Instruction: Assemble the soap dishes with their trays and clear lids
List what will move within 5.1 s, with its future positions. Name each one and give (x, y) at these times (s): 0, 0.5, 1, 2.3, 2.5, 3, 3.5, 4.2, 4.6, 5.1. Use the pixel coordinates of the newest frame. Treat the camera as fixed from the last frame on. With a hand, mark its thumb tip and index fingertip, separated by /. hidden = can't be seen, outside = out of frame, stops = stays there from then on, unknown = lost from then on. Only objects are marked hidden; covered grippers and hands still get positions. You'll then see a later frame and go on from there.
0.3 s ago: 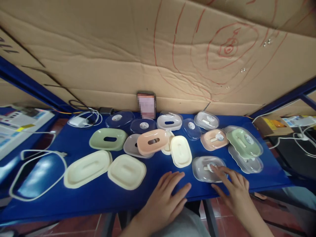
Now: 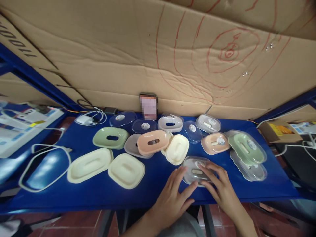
pink soap dish: (216, 143) (216, 143) (216, 143) (216, 143) (216, 143) (216, 143) (216, 143) (216, 143) (211, 144) (206, 168)
green soap dish: (246, 148) (246, 148) (246, 148) (243, 145) (237, 147) (166, 172) (156, 165) (166, 129) (171, 129) (171, 129)
grey soap dish: (197, 170) (199, 175) (191, 166) (142, 125) stops
cream tray: hidden hidden (199, 187) (178, 150) stops
cream tray: hidden hidden hidden hidden hidden hidden hidden (100, 144) (111, 140) (111, 140)
clear lid: (198, 168) (188, 139) stops
clear lid: (249, 145) (249, 145) (249, 145) (245, 143) (241, 145) (179, 143) (169, 118) stops
clear lid: (218, 141) (218, 141) (218, 141) (218, 141) (218, 141) (218, 141) (218, 141) (218, 141) (212, 142) (208, 163)
left hand: (189, 198)/(195, 184) (197, 190)/(199, 182) (184, 178)/(187, 172) (186, 194)/(193, 189) (190, 199)/(197, 181) (160, 179)/(165, 160) (151, 171)/(153, 157) (100, 149)/(79, 138) (104, 148)/(92, 138) (188, 203)/(196, 190)
right hand: (203, 180)/(200, 166) (192, 145)/(189, 138) (208, 194)/(209, 182) (238, 151)/(253, 137) (229, 156)/(244, 139) (178, 158)/(177, 135) (159, 195)/(151, 163) (169, 139)/(163, 134) (205, 147)/(207, 133) (206, 163)/(204, 147)

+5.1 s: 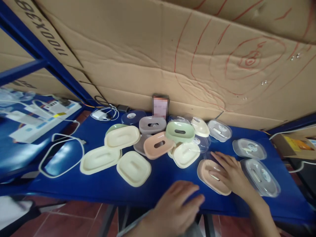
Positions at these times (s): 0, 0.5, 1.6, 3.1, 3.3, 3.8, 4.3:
pink soap dish: (214, 176) (218, 182) (210, 169) (218, 168) stops
grey soap dish: (220, 131) (220, 131) (218, 132) (213, 134) stops
grey soap dish: (262, 177) (262, 177) (262, 177) (242, 190) (187, 185) (168, 179) (136, 156)
clear lid: (217, 171) (226, 154) (230, 160) stops
clear lid: (221, 129) (221, 129) (230, 132) (234, 133) stops
clear lid: (264, 174) (264, 174) (264, 174) (250, 192) (191, 185) (185, 122) (187, 121)
left hand: (194, 210)/(204, 198) (217, 192)/(216, 183) (209, 198)/(209, 193) (228, 232)/(212, 173) (197, 209)/(194, 174) (153, 180)/(169, 167) (121, 176)/(123, 158)
right hand: (213, 170)/(212, 154) (230, 170)/(225, 158) (216, 138)/(214, 133) (233, 202)/(250, 182) (193, 209)/(196, 180) (184, 140)/(179, 129) (142, 166)/(135, 154)

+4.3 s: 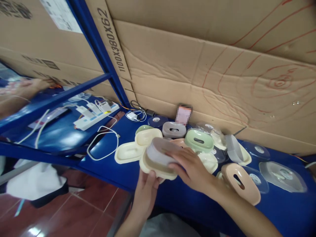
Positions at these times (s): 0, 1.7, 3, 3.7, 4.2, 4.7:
grey soap dish: (164, 153) (174, 128) stops
grey soap dish: (283, 177) (300, 192) (132, 168) (163, 123) (159, 117) (159, 117)
cream tray: (156, 168) (150, 122) stops
cream tray: hidden hidden hidden (131, 173) (144, 137) (147, 130)
clear lid: (285, 174) (305, 192) hidden hidden (172, 128) (172, 128)
left hand: (152, 168)/(150, 154) (147, 123)/(137, 116) unknown
right hand: (170, 163)/(164, 151) (288, 194)/(311, 188) (140, 174)/(137, 157) (151, 128)/(152, 121) (207, 201)/(202, 189) (220, 204)/(218, 194)

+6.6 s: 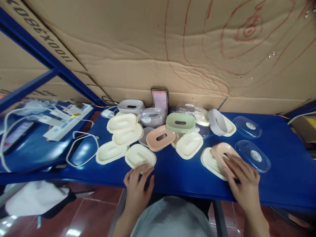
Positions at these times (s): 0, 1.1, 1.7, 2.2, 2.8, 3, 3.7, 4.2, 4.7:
pink soap dish: (161, 138) (161, 138) (161, 137) (171, 166) (167, 171) (167, 172) (167, 171) (167, 174) (189, 177)
pink soap dish: (227, 158) (232, 150) stops
grey soap dish: (144, 137) (144, 137) (144, 137) (144, 137) (144, 137) (142, 151) (159, 152) (157, 155) (151, 162)
cream tray: (141, 157) (169, 173) (173, 162) hidden hidden hidden hidden hidden hidden
left hand: (150, 174)/(154, 169) (164, 188)/(167, 185) (158, 153)/(162, 145) (158, 182)/(164, 176) (153, 180)/(157, 175) (139, 152)/(144, 145) (159, 160)/(161, 157) (160, 165)/(160, 160) (143, 160)/(151, 154)
right hand: (227, 171)/(227, 160) (190, 169)/(181, 157) (184, 179)/(176, 175) (182, 182)/(181, 169) (181, 183)/(173, 175) (180, 183)/(174, 173) (181, 181)/(182, 165) (180, 186)/(177, 178) (197, 192)/(196, 182)

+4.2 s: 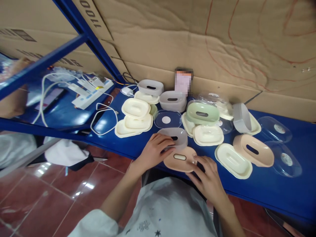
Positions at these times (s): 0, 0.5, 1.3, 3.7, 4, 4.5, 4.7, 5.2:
pink soap dish: (180, 159) (200, 166) outside stops
grey soap dish: (174, 138) (167, 144) (168, 143) (173, 144) (183, 151) (192, 158) (191, 159) (185, 155)
cream tray: (234, 161) (234, 161) (234, 161) (234, 161) (213, 162) hidden hidden hidden
clear lid: (167, 120) (167, 120) (200, 174) outside stops
left hand: (174, 148)/(174, 144) (159, 140)/(167, 137) (189, 158)/(199, 161) (168, 155)/(172, 152) (177, 163)/(180, 162) (182, 170)/(190, 169) (179, 168)/(187, 167) (177, 165)/(178, 161)
right hand: (190, 172)/(188, 164) (205, 181)/(206, 172) (195, 180)/(194, 174) unknown

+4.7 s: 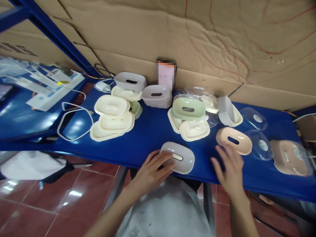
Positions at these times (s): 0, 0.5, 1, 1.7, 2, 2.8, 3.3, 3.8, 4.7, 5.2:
grey soap dish: (178, 157) (172, 154) (168, 152) (166, 154) (169, 153) (168, 154) (169, 153) (169, 157) (239, 140) (277, 122)
cream tray: (195, 130) (195, 130) (195, 130) (195, 130) (195, 130) (195, 130) (195, 130) (195, 130) (195, 130) (197, 149)
clear lid: hidden hidden (199, 130) (170, 151) (171, 151) (170, 151) (171, 150) (170, 155) (245, 139) (278, 119)
left hand: (167, 167)/(175, 165) (165, 164)/(165, 161) (166, 166)/(163, 144) (167, 168)/(162, 140) (166, 167)/(166, 144) (166, 167)/(164, 143) (165, 167)/(165, 144) (163, 170)/(164, 145) (170, 171)/(169, 151) (185, 162)/(190, 156)
right hand: (211, 160)/(213, 148) (216, 148)/(217, 135) (196, 140)/(192, 132) (180, 166)/(170, 162) (180, 165)/(172, 160) (183, 163)/(171, 159) (182, 164)/(173, 158) (184, 167)/(170, 165) (231, 154)/(264, 142) (265, 126)/(287, 121)

